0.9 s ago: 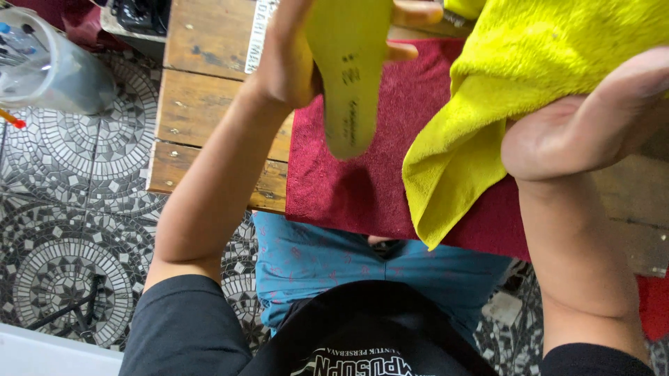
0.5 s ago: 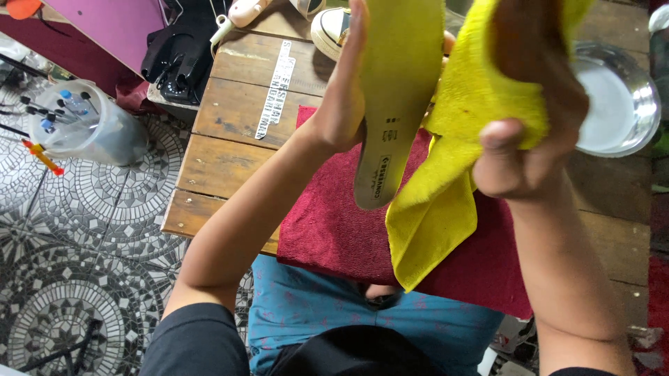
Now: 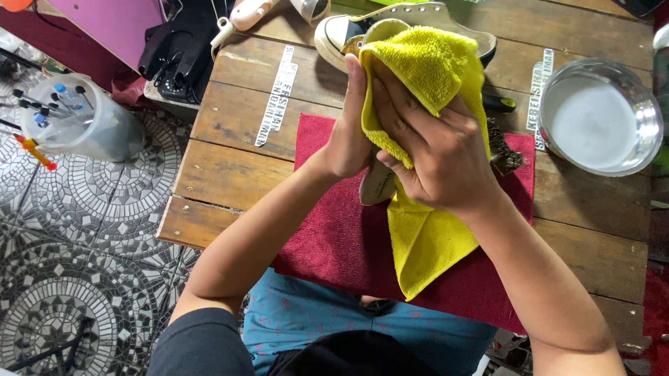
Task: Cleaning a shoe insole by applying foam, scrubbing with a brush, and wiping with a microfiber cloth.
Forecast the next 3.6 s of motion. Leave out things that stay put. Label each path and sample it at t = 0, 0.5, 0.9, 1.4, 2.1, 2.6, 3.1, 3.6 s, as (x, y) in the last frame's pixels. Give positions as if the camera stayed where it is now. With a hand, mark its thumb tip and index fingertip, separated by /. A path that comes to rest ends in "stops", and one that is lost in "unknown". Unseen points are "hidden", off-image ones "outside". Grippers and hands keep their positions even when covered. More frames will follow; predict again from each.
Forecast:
shoe insole: (378, 125) (365, 92) (337, 84) (358, 92) (363, 99) (357, 105) (388, 100) (368, 89)
yellow microfiber cloth: (434, 151) (418, 154) (423, 184) (411, 176) (422, 184) (497, 164) (429, 183) (425, 147)
left hand: (347, 58)/(404, 33) (322, 43)/(335, 25) (290, 31)/(332, 47) (317, 45)/(357, 62) (308, 42)/(351, 38) (330, 51)/(355, 45) (396, 105)/(405, 75) (331, 45)/(361, 28)
right hand: (375, 151)/(368, 82) (364, 191)/(350, 157) (441, 147)/(428, 132) (346, 184)/(351, 132) (392, 164)/(418, 142) (533, 113)/(541, 95) (403, 140)/(401, 72) (364, 169)/(359, 129)

